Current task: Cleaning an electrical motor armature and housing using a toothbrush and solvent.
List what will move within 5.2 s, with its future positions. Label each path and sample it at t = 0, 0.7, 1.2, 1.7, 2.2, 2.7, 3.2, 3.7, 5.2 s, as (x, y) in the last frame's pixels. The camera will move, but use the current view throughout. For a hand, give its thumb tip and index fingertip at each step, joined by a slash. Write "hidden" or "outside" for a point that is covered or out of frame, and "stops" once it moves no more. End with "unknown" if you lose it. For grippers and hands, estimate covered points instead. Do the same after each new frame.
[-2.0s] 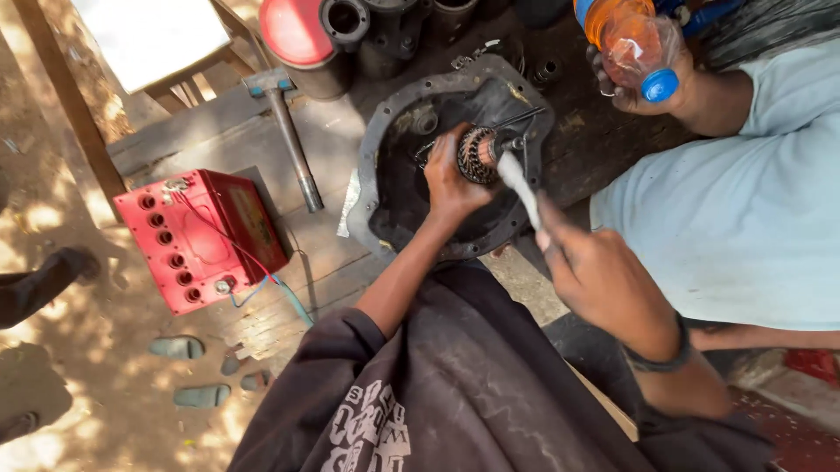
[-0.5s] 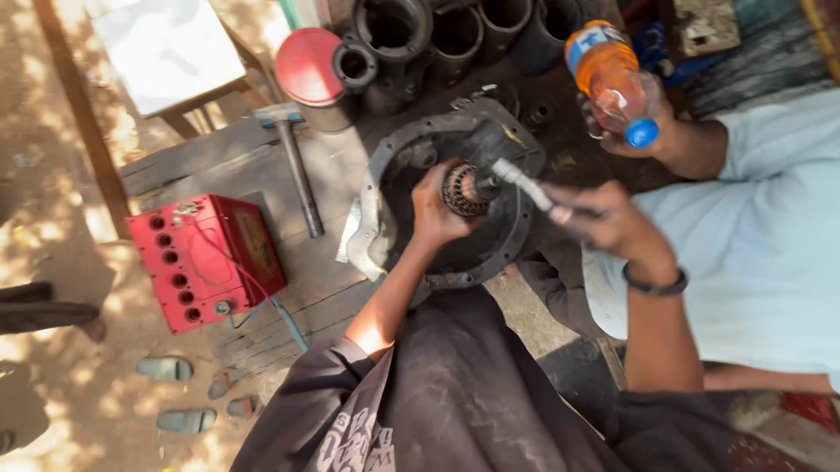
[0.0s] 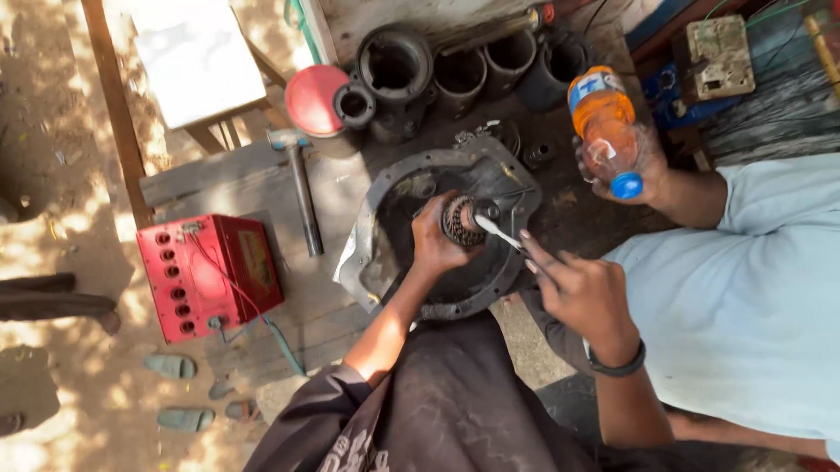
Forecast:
copper-wound motor armature: (463, 220) (463, 221) (467, 222) (465, 222) (456, 217) (450, 193) (479, 213) (474, 218) (489, 226)
white and black toothbrush: (513, 243) (509, 203) (515, 199) (502, 276) (490, 271) (472, 194) (521, 228) (516, 216) (548, 312)
left hand: (480, 238)/(459, 192) (481, 239)/(462, 194) (484, 243)/(465, 196) (477, 239)/(462, 195) (478, 225)/(448, 190) (471, 205)/(432, 177) (499, 216)/(469, 187) (496, 237)/(467, 188) (502, 248)/(488, 198)
right hand: (534, 263)/(522, 233) (481, 229)/(488, 199) (485, 223)/(493, 206) (509, 292)/(512, 248) (491, 297)/(490, 252) (459, 216)/(441, 178) (546, 254)/(536, 219) (530, 234)/(513, 208) (547, 331)/(549, 302)

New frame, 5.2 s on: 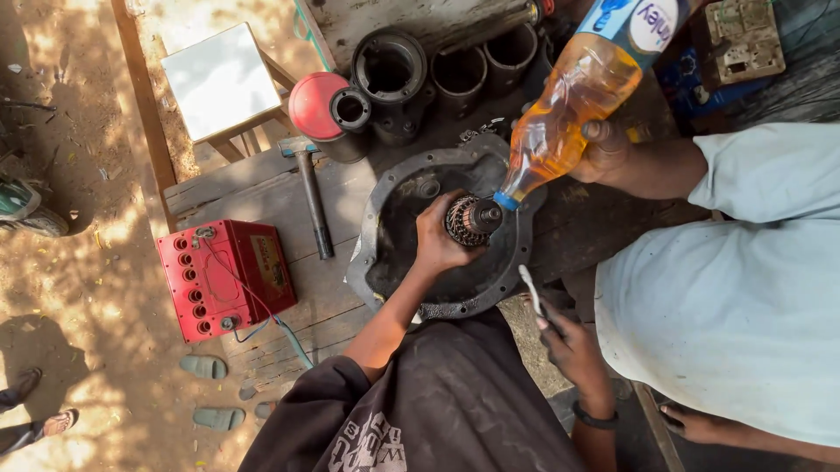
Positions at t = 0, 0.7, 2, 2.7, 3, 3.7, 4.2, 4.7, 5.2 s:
copper-wound motor armature: (469, 220) (465, 219) (476, 222) (477, 210) (481, 208) (477, 204) (468, 205) (469, 201) (454, 217)
white and black toothbrush: (538, 305) (543, 301) (537, 315) (538, 319) (536, 320) (531, 337) (526, 346) (517, 345) (519, 348)
left hand: (483, 242)/(466, 193) (480, 239)/(465, 192) (486, 245)/(476, 195) (492, 228)/(472, 183) (494, 225)/(467, 181) (495, 219)/(463, 173) (472, 224)/(465, 174) (483, 231)/(476, 177) (464, 231)/(456, 179)
right hand: (537, 325)/(540, 296) (541, 317)/(546, 294) (534, 330)/(542, 310) (533, 333)/(542, 312) (533, 334)/(541, 314) (526, 352)/(536, 332) (521, 360)/(532, 340) (511, 361)/(524, 342) (514, 362)/(525, 344)

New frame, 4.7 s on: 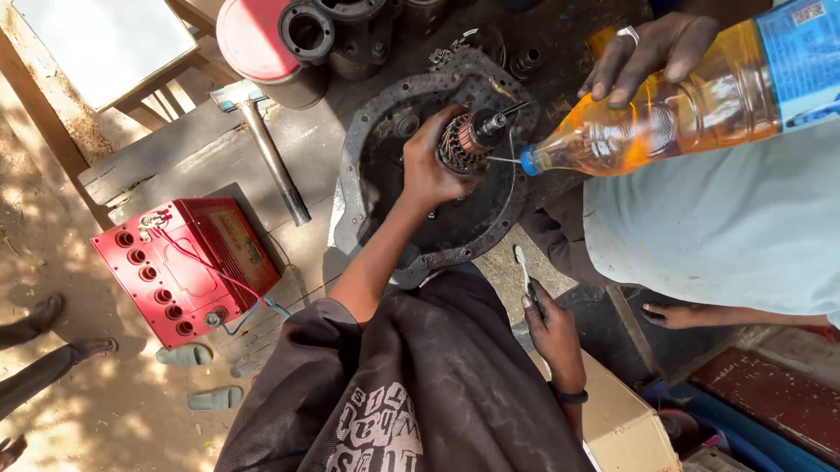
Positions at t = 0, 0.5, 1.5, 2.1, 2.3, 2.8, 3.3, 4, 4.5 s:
copper-wound motor armature: (465, 142) (455, 164) (468, 147) (460, 145) (461, 149) (468, 151) (483, 161) (482, 165) (475, 155)
white and black toothbrush: (528, 282) (529, 284) (531, 273) (488, 172) (508, 158) (518, 150) (517, 160) (515, 161) (528, 143)
left hand: (484, 172)/(471, 111) (467, 177)/(450, 118) (488, 177)/(478, 118) (472, 180)/(475, 121) (473, 179)/(478, 121) (478, 181)/(485, 127) (474, 195)/(503, 135) (496, 213)/(506, 131) (477, 193)/(488, 127)
right hand: (525, 299)/(533, 277) (527, 299)/(534, 278) (532, 285)/(538, 261) (536, 182)/(520, 160) (551, 158)/(531, 141) (558, 140)/(537, 129) (564, 129)/(552, 126) (552, 143)/(526, 134) (560, 139)/(543, 132)

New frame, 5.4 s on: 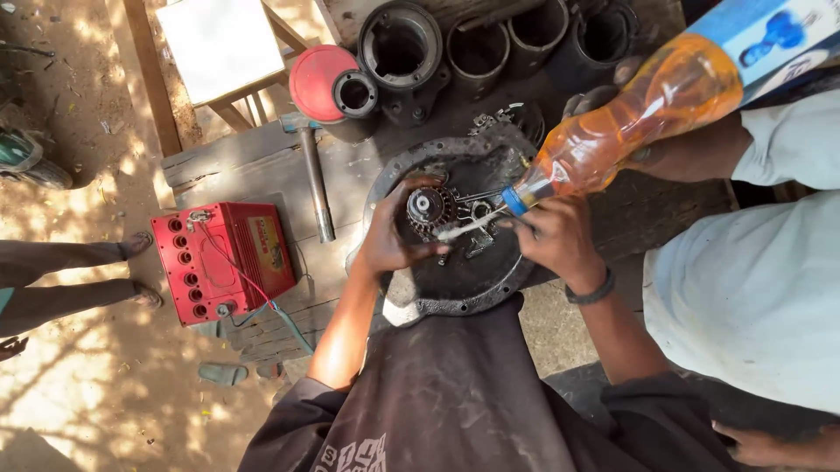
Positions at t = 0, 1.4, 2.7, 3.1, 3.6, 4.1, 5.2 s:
copper-wound motor armature: (429, 210) (442, 211) (441, 197) (437, 198) (430, 203) (435, 206) (423, 183)
white and black toothbrush: (484, 220) (508, 190) (485, 205) (482, 206) (472, 209) (471, 215) (470, 188)
left hand: (447, 248)/(441, 184) (458, 233)/(456, 183) (460, 226)/(450, 174) (448, 235)/(452, 172) (413, 209)/(441, 183) (421, 193)/(437, 180) (388, 161)/(418, 158)
right hand: (512, 220)/(509, 213) (530, 190)/(533, 182) (511, 199)/(507, 190) (506, 197)/(497, 188) (506, 204)/(488, 195) (507, 199)/(488, 190) (512, 181)/(498, 179)

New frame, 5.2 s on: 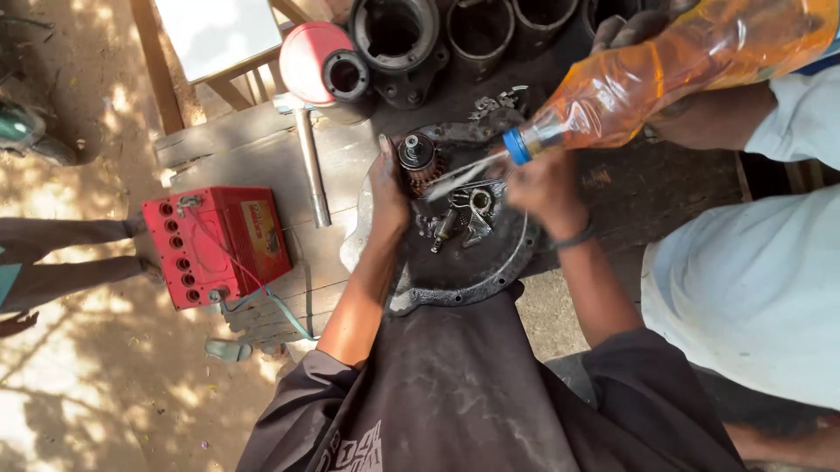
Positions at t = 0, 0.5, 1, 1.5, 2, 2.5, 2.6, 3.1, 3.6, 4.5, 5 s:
copper-wound motor armature: (423, 168) (421, 179) (425, 178) (420, 184) (416, 186) (416, 183) (413, 180) (417, 181) (410, 193) (416, 180) (410, 182)
white and black toothbrush: (471, 173) (486, 166) (476, 172) (477, 161) (477, 147) (464, 174) (451, 185) (458, 182) (474, 169) (448, 195) (445, 187)
left hand: (386, 144)/(417, 142) (389, 136)/(435, 156) (398, 146)/(414, 159) (392, 139)/(419, 141) (373, 117)/(418, 131) (389, 127)/(403, 136) (392, 132)/(417, 144) (387, 128)/(421, 148) (376, 141)/(411, 153) (388, 129)/(401, 134) (381, 131)/(392, 134)
right hand: (514, 166)/(500, 164) (524, 165)/(506, 158) (512, 171)/(494, 163) (503, 163)/(496, 155) (509, 152)/(498, 141) (493, 167)/(480, 154) (487, 172)/(475, 162) (485, 169)/(475, 158) (493, 162)/(487, 155) (485, 171)/(472, 169) (479, 170)/(469, 164)

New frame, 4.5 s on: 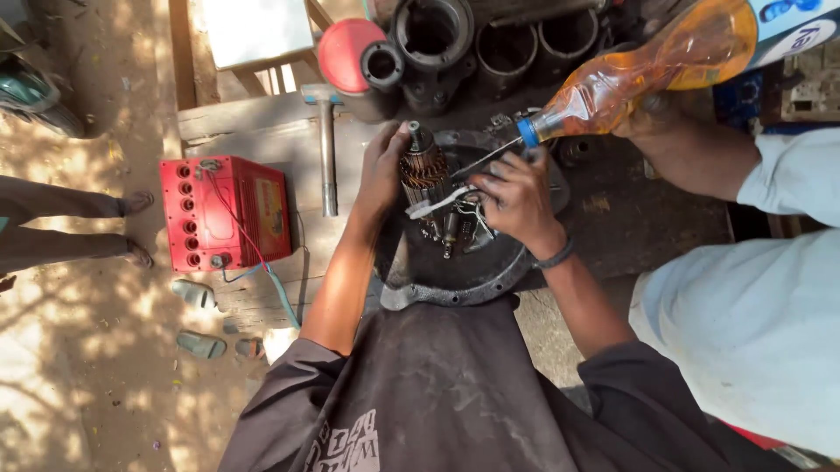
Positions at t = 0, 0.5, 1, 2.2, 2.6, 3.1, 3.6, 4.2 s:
copper-wound motor armature: (425, 177) (419, 179) (417, 184) (410, 242) (376, 258) (393, 247) (422, 230) (432, 231)
white and black toothbrush: (454, 195) (451, 188) (454, 182) (518, 240) (515, 249) (518, 270) (519, 288) (511, 280)
left hand: (404, 125)/(415, 132) (397, 125)/(407, 130) (394, 125)/(418, 141) (432, 234)/(424, 227) (405, 254)/(391, 243) (420, 243)/(401, 230) (448, 232)/(437, 217) (424, 211)/(413, 192)
right hand: (492, 176)/(480, 172) (486, 175)/(477, 167) (490, 172)/(479, 163) (543, 256)/(538, 241) (537, 267)/(532, 253) (537, 285)/(537, 273) (528, 297)/(532, 288) (526, 297)/(528, 285)

